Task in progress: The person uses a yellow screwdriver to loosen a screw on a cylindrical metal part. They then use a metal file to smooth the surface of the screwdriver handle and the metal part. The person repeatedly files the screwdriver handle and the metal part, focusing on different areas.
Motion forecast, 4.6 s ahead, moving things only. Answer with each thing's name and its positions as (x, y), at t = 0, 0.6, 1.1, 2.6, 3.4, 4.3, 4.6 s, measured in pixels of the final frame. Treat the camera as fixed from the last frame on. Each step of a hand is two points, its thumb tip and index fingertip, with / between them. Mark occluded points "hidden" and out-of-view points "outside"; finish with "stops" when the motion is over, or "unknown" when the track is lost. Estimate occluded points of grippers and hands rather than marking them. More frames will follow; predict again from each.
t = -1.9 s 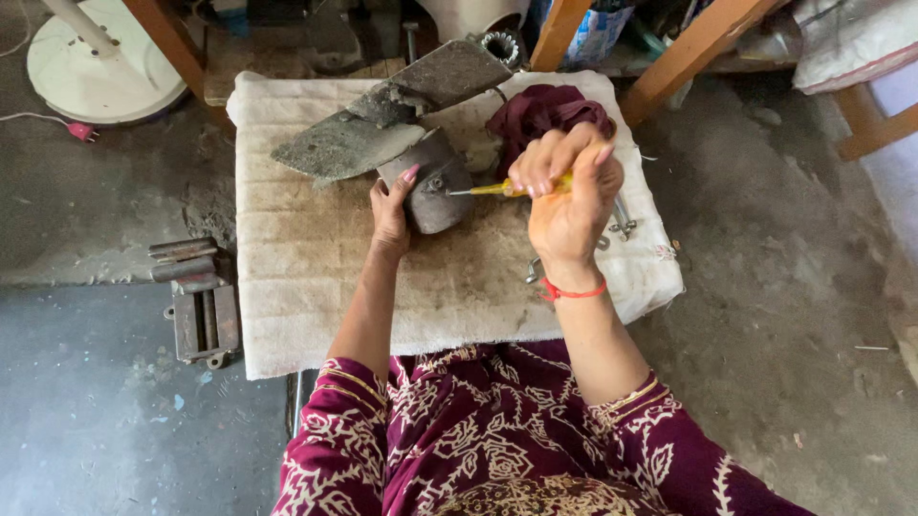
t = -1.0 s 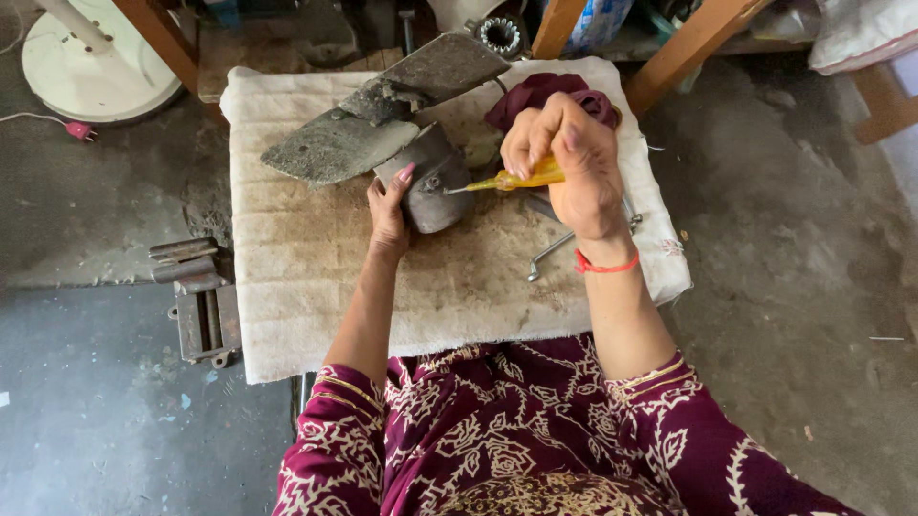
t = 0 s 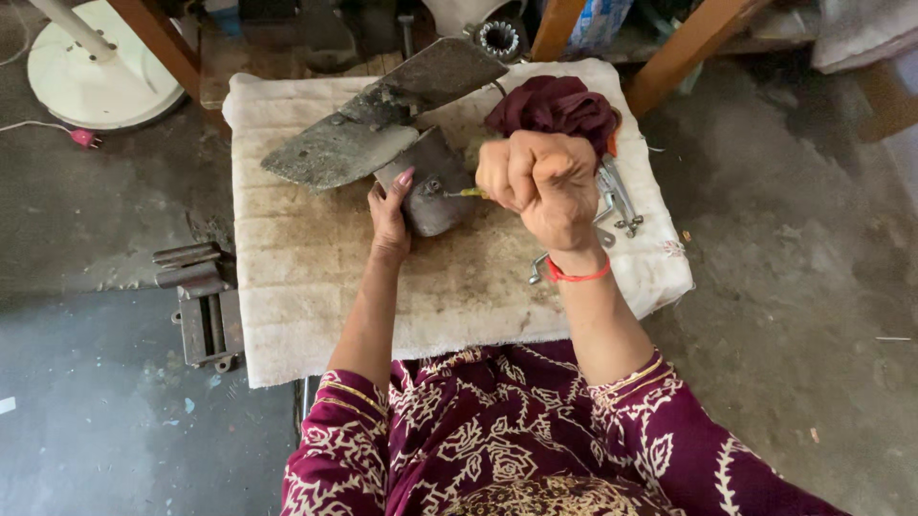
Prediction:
yellow screwdriver: (479, 192) (499, 180) (489, 190) (503, 184) (498, 189) (500, 191) (508, 194)
left hand: (403, 176)/(399, 166) (402, 175)/(402, 167) (401, 173)/(397, 166) (399, 170)/(387, 169) (399, 169)/(389, 165) (398, 173)/(381, 174) (401, 173)/(396, 166)
right hand: (570, 164)/(532, 200) (606, 136)/(549, 167) (549, 177)/(511, 192) (495, 185)/(528, 150) (482, 199)/(516, 164) (490, 232)/(518, 165) (509, 193)/(531, 188)

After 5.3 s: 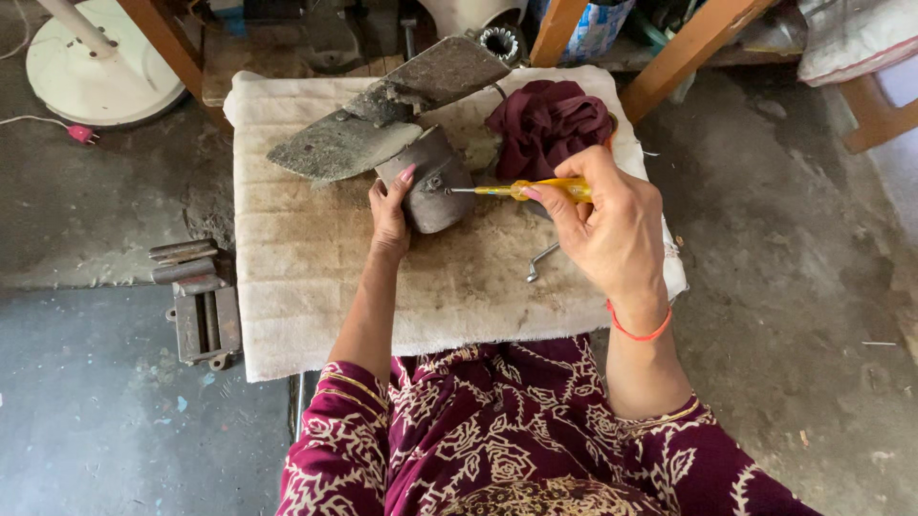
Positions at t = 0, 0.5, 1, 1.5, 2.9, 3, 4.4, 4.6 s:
yellow screwdriver: (526, 191) (546, 185) (551, 197) (548, 180) (544, 181) (543, 181) (528, 185) (524, 183)
left hand: (400, 174)/(382, 176) (403, 175)/(401, 169) (402, 176)/(388, 174) (406, 177)/(406, 171) (404, 177)/(383, 180) (404, 177)/(384, 178) (402, 175)/(387, 173) (403, 177)/(398, 167)
right hand: (534, 189)/(563, 178) (560, 191)/(571, 177) (585, 169)/(600, 182) (577, 147)/(595, 167) (575, 147)/(592, 166) (574, 147)/(591, 167) (547, 197)/(557, 183) (521, 199)/(556, 146)

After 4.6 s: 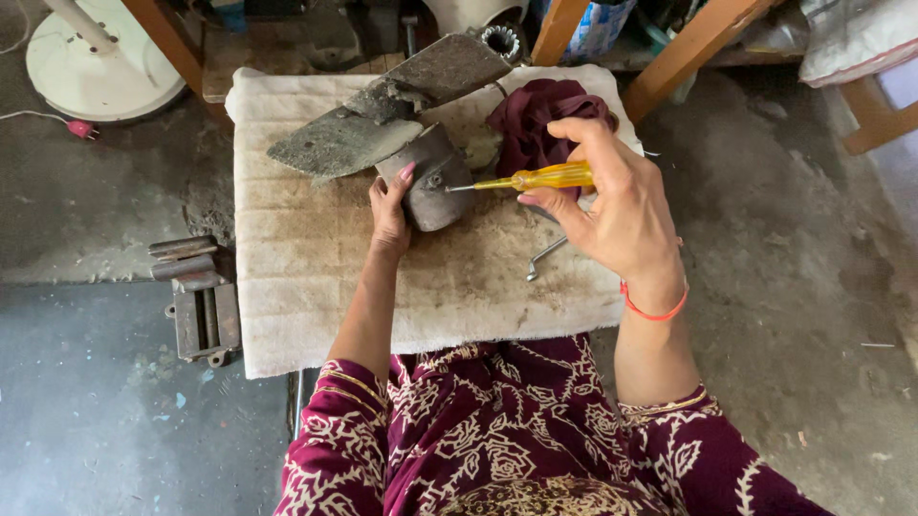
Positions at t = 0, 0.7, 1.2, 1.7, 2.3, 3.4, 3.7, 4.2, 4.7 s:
yellow screwdriver: (526, 179) (516, 180) (508, 193) (503, 198) (543, 196) (476, 245) stops
small metal screw: (448, 189) (445, 190) (447, 189) (445, 191) (444, 192) (441, 191) (446, 189) (565, 198) (624, 213)
left hand: (403, 174)/(398, 164) (401, 172)/(399, 165) (405, 172)/(386, 172) (404, 173)/(389, 170) (402, 173)/(387, 172) (398, 176)/(388, 171) (403, 176)/(400, 168) (399, 177)/(379, 177) (399, 179)/(396, 168)
right hand: (523, 195)/(559, 142) (504, 192)/(547, 133) (518, 208)/(526, 180) (519, 219)/(517, 191) (559, 202)/(576, 180) (443, 188)/(457, 187) (449, 184)/(465, 187) (560, 199)/(572, 198) (627, 215)/(634, 217)

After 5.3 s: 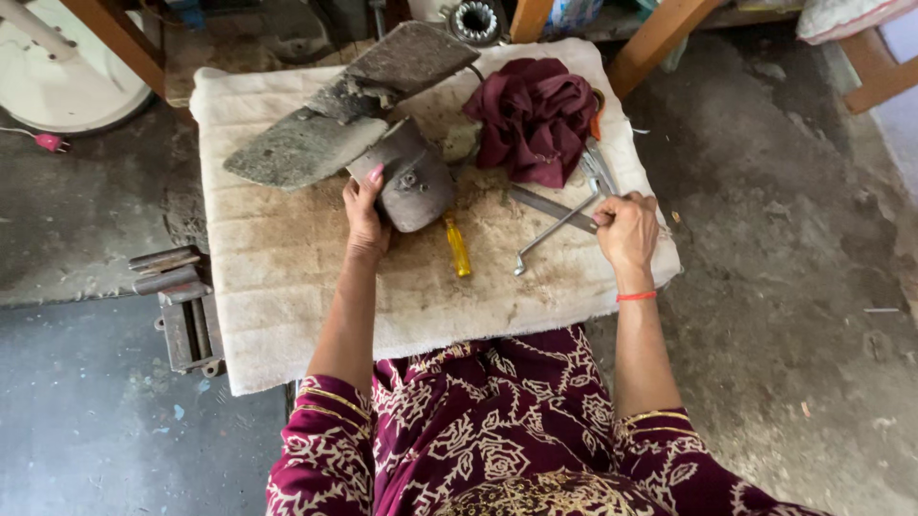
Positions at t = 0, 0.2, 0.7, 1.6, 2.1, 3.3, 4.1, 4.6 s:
grey fan motor with dusty blades: (377, 139) (378, 141) (376, 140) (378, 144) (372, 139) (363, 141) (342, 161) (336, 164)
left hand: (375, 173)/(374, 163) (376, 174)/(376, 164) (378, 175)/(378, 165) (376, 175)/(378, 161) (365, 173)/(364, 161) (392, 160)/(356, 145) (358, 205)/(310, 204) (381, 188)/(343, 169)
right hand: (602, 215)/(599, 210) (599, 212)/(604, 203) (378, 233)/(449, 159) (386, 224)/(444, 168) (400, 235)/(452, 175) (458, 163)/(446, 155) (418, 217)/(416, 205) (409, 238)/(404, 225)

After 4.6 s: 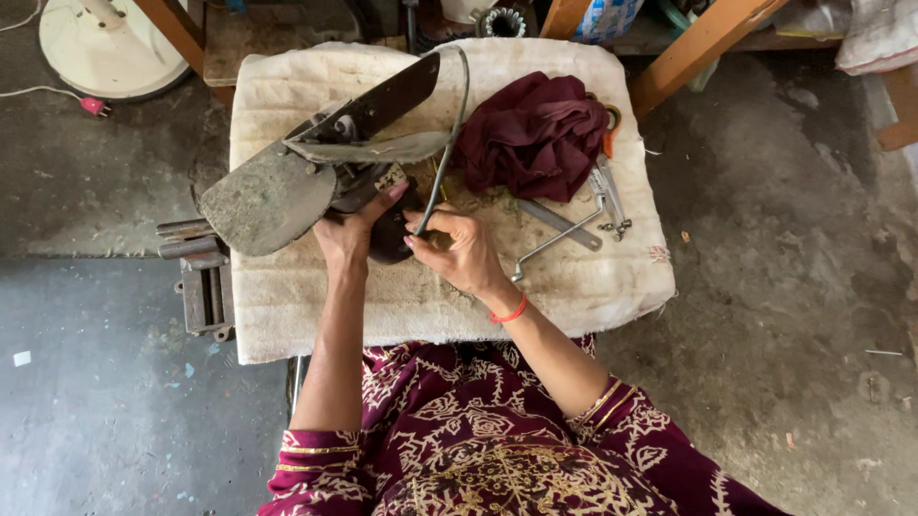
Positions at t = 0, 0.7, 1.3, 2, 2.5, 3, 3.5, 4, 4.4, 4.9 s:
grey fan motor with dusty blades: (353, 168) (354, 173) (358, 172) (372, 135) (383, 131) stops
yellow screwdriver: (458, 237) (458, 237) (458, 237) (458, 237) (458, 237) (443, 233) (462, 224) (468, 240) (463, 255) (473, 244)
left hand: (393, 193)/(360, 172) (384, 205)/(355, 183) (366, 211)/(339, 181) (379, 172)/(376, 154) (383, 165)/(378, 148) (356, 161)/(371, 155) (357, 161)/(384, 165) (357, 160)/(380, 172) (358, 160)/(384, 174) (353, 162)/(377, 159)
right hand: (414, 242)/(411, 230) (446, 194)/(437, 195) (440, 178)/(421, 159) (444, 137)/(432, 110) (485, 188)/(485, 187) (440, 256)/(453, 215) (470, 231)/(474, 212) (479, 257)/(486, 239) (487, 267)/(487, 250) (513, 245)/(516, 230)

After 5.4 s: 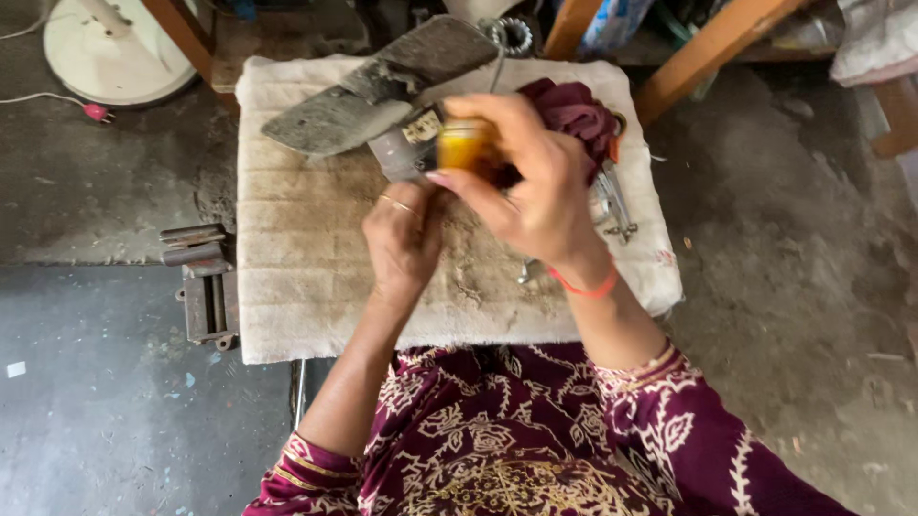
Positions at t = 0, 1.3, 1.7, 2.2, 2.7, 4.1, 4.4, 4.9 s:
yellow screwdriver: (456, 148) (379, 165) (392, 147) (395, 134) (394, 130) (427, 117) (430, 125) (433, 102)
silver offset ring wrench: (528, 268) (528, 268) (528, 268) (528, 268) (564, 244) hidden outside (504, 47)
left hand: (445, 191)/(434, 184) (398, 171)/(392, 167) (408, 166)/(409, 164) (412, 157)/(408, 154) (411, 152)/(404, 154) (429, 157)/(427, 143) (428, 153)/(426, 142) (427, 152)/(425, 130)
right hand: (446, 174)/(466, 120) (485, 243)/(493, 245) (485, 247)/(493, 250) (489, 252)/(493, 251) (552, 263)/(543, 253) outside (564, 46)/(553, 3) (407, 120)/(412, 69)

